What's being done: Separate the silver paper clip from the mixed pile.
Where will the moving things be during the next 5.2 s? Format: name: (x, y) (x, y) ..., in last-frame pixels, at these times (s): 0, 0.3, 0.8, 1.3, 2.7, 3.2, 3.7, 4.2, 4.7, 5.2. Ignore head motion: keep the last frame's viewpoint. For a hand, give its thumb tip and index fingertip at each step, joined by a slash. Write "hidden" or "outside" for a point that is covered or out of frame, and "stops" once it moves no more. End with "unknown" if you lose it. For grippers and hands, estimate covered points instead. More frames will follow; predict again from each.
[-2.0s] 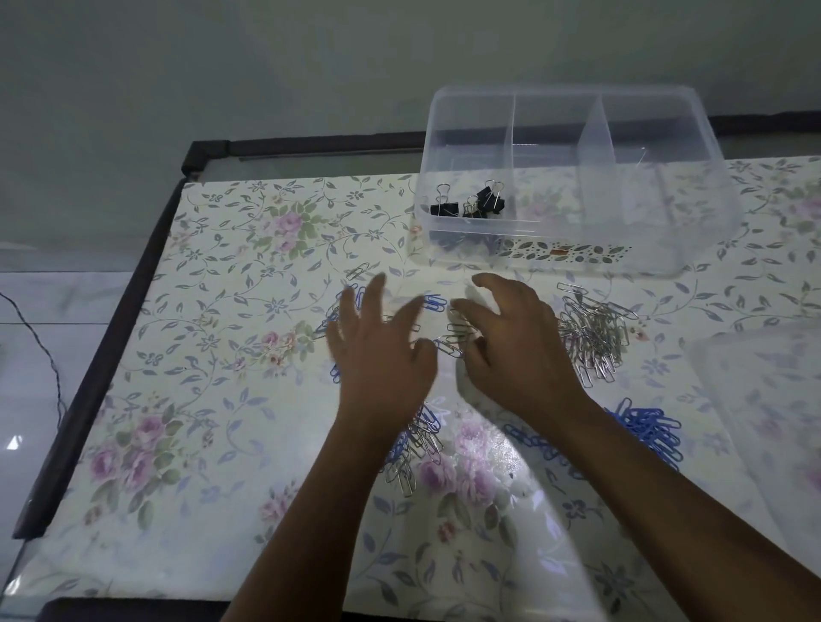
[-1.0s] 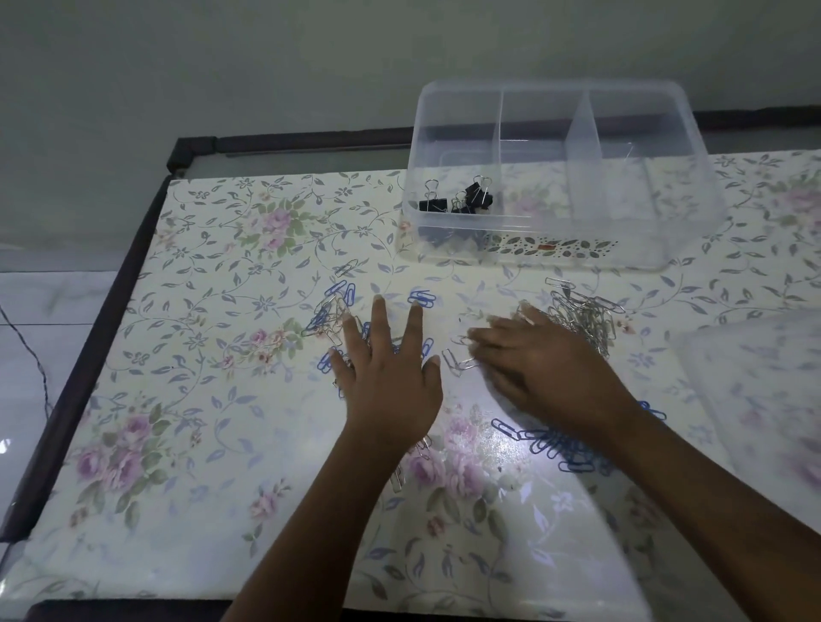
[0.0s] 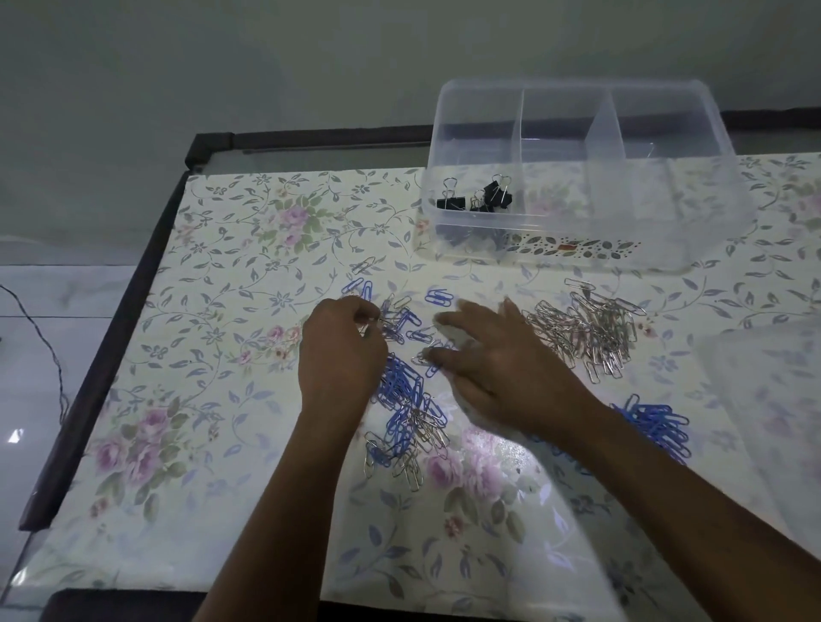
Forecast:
pair of blue paper clips: (439, 298) (439, 298) (439, 298) (439, 298) (532, 444) hidden hidden hidden hidden hidden
blue paper clip: (432, 368) (442, 365) (442, 365) (453, 386) hidden hidden hidden hidden hidden hidden
blue paper clip: (425, 355) (454, 348) (463, 346) hidden hidden hidden hidden hidden hidden hidden
blue paper clip: hidden hidden hidden hidden hidden hidden hidden (434, 334) (445, 322) (449, 311)
left hand: (370, 320)/(374, 307) (440, 335)/(435, 322) (419, 331)/(412, 331) (393, 325)/(400, 312) (448, 327)/(439, 300) (405, 321)/(406, 289) (412, 325)/(399, 295) (420, 330)/(421, 308) (387, 309)/(405, 291) (454, 321)/(453, 307)
right hand: (456, 365)/(438, 352) (480, 341)/(468, 340) (485, 356)/(472, 359) (490, 393)/(462, 392) (567, 425)/(522, 442) (551, 335)/(549, 298) (484, 336)/(477, 303) (453, 355)/(438, 336) (463, 315)/(455, 308) (464, 302)/(456, 292)

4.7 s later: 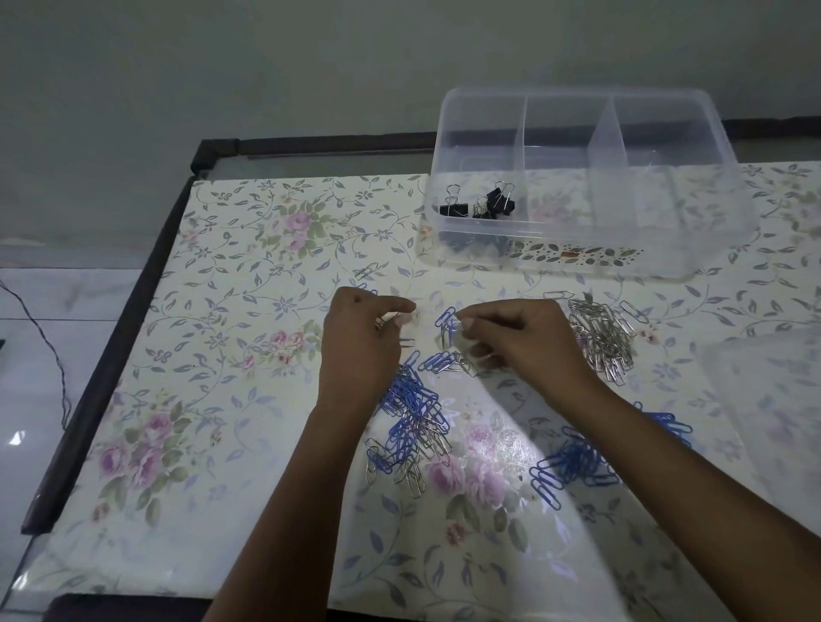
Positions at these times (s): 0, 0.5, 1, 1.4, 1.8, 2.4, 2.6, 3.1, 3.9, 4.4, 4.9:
blue paper clip: (448, 328) (451, 318) (460, 311) (447, 312) (454, 314) (454, 320) (456, 321) (453, 335) (455, 339) (446, 342) (431, 318)
silver paper clip: hidden (463, 318) (470, 308) (466, 312) (470, 307) (467, 318) (467, 323) (467, 331) (471, 323) (467, 332) (481, 333)
left hand: (390, 315)/(407, 297) (457, 328)/(456, 313) (439, 310)/(448, 316) (427, 294)/(438, 295) (439, 302)/(448, 305) (443, 302)/(451, 306) (443, 302)/(452, 307) (439, 315)/(447, 320) (450, 331)/(461, 334) (436, 321)/(450, 332) (425, 297)/(437, 303)
right hand: (466, 321)/(458, 314) (467, 308)/(459, 299) (477, 302)/(470, 295) (472, 308)/(467, 297) (482, 304)/(484, 282) (471, 320)/(468, 307) (470, 320)/(473, 287) (474, 323)/(470, 302) (486, 319)/(478, 297) (475, 331)/(485, 309) (489, 329)/(480, 308)

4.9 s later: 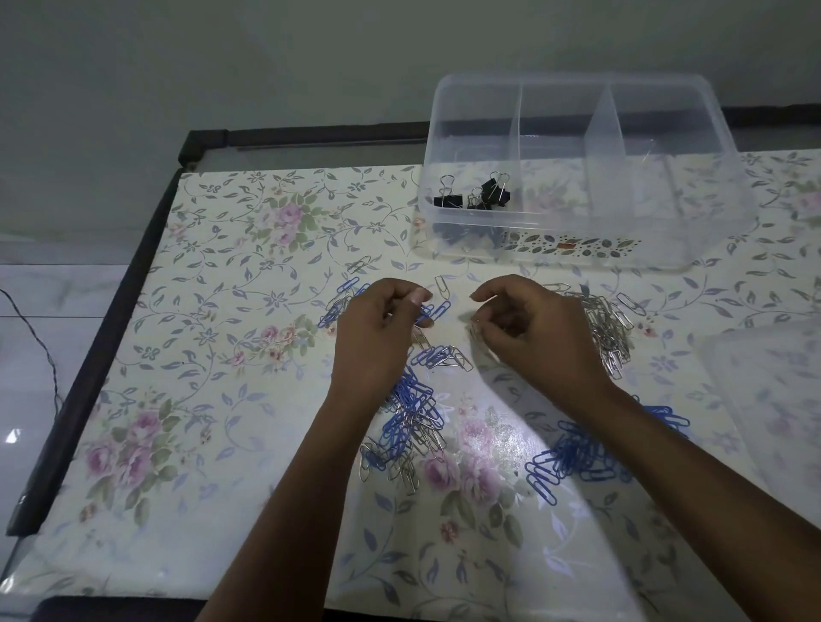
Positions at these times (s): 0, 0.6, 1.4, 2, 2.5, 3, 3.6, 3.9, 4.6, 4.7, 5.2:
blue paper clip: (425, 312) (543, 411) hidden hidden hidden hidden hidden hidden hidden hidden hidden
silver paper clip: hidden hidden (457, 351) (467, 326) (496, 329) hidden hidden hidden hidden hidden hidden
blue paper clip: hidden hidden hidden (425, 341) (435, 351) (444, 377) (452, 387) (456, 392) (456, 392) (469, 405) (477, 442)
blue paper clip: hidden hidden hidden hidden hidden hidden (410, 353) (410, 353) (425, 360) (462, 358) (474, 351)
left hand: (419, 290)/(430, 297) (524, 374)/(526, 366) (439, 343)/(443, 337) (426, 335)/(420, 325) (409, 322)/(413, 304) (405, 326)/(393, 305) (379, 322)/(382, 308) (379, 316)/(379, 297) (417, 320)/(424, 309) (423, 322)/(431, 312) (413, 329)/(415, 316)
right hand: (484, 323)/(475, 301) (536, 302)/(517, 280) (488, 335)/(476, 332) (495, 340)/(482, 341) (509, 331)/(501, 317) (465, 365)/(447, 363) (444, 377)/(420, 355) (468, 367)/(448, 369) (475, 389)/(443, 382) (497, 391)/(482, 403) (515, 413)/(486, 435)

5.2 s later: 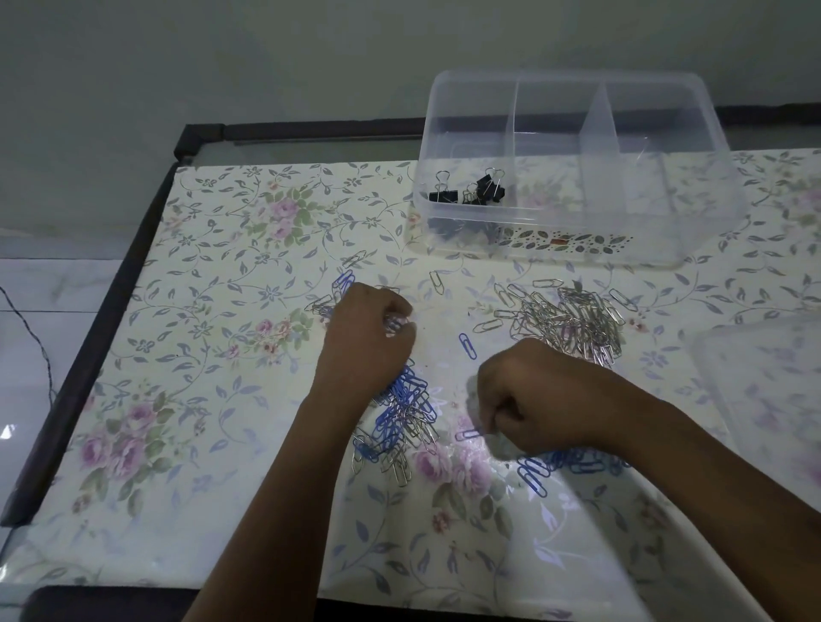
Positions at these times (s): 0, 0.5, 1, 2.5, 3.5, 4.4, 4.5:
blue paper clip: (467, 345) (494, 416) stops
blue paper clip: hidden hidden (445, 364) (445, 364) (456, 350) (465, 320) (458, 319)
silver paper clip: hidden hidden hidden (446, 354) (450, 358) (466, 330) (453, 327)
left hand: (407, 323)/(410, 310) (409, 323)/(411, 310) (429, 331)/(427, 311) (449, 326)/(447, 288) (437, 330)/(450, 322) (463, 310)/(467, 315) (460, 306)/(463, 309)
right hand: (506, 406)/(478, 428) (510, 394)/(480, 416) (458, 371)/(453, 357) (464, 357)/(471, 328) (479, 352)/(474, 348) (474, 313)/(473, 304) (474, 316)/(475, 306)

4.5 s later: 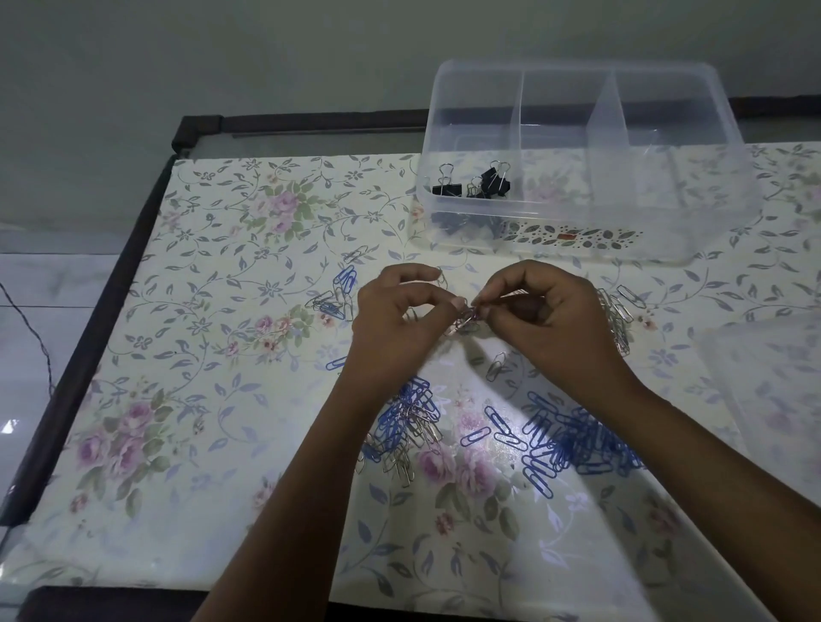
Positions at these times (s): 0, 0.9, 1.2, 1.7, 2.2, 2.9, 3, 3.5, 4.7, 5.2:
blue paper clip: (466, 317) (462, 305) (464, 299) (472, 312) (457, 305) (465, 293) (468, 294) (459, 296) (446, 321) (476, 356)
silver paper clip: (458, 324) (463, 314) (463, 310) (475, 315) (458, 319) (462, 307) (460, 307) (451, 291) hidden hidden
left hand: (465, 302)/(468, 306) (455, 298)/(454, 297) (455, 292)/(456, 288) (469, 301)/(468, 305) (457, 291)/(452, 307) (460, 282)/(463, 293) (462, 284)/(464, 292) (447, 279)/(458, 292) (441, 294)/(436, 308) (484, 339)/(478, 345)
right hand: (479, 313)/(481, 303) (490, 303)/(477, 293) (481, 310)/(483, 303) (485, 318)/(490, 316) (477, 318)/(498, 315) (461, 308)/(470, 301) (454, 313)/(467, 300) (463, 306)/(461, 278) (488, 341)/(468, 315) (485, 341)/(480, 305)

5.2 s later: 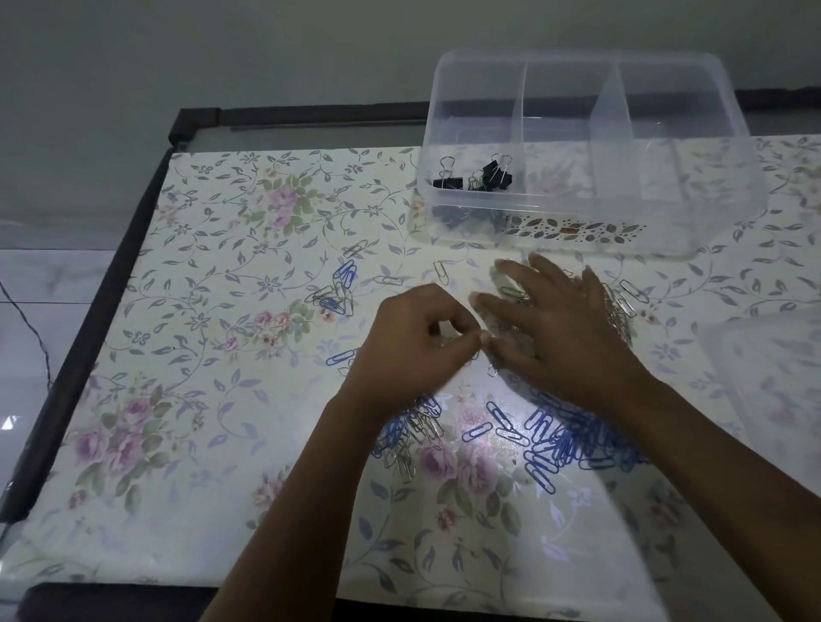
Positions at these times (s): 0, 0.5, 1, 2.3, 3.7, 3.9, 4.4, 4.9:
blue paper clip: (477, 351) (534, 392) (542, 396) hidden hidden hidden hidden hidden
blue paper clip: hidden hidden hidden hidden (466, 346) (477, 338) (474, 313) (491, 300)
left hand: (486, 333)/(479, 340) (510, 363)/(509, 361) (442, 307)/(442, 282) (418, 326)/(391, 276) (419, 326)/(368, 263) (434, 316)/(382, 256) (469, 330)/(397, 263) (454, 325)/(390, 257)
right hand: (486, 336)/(482, 300) (524, 305)/(508, 286) (505, 321)/(519, 280) (466, 314)/(460, 297) (486, 346)/(465, 335) (498, 333)/(473, 327) (515, 319)/(474, 302) (519, 315)/(495, 304)

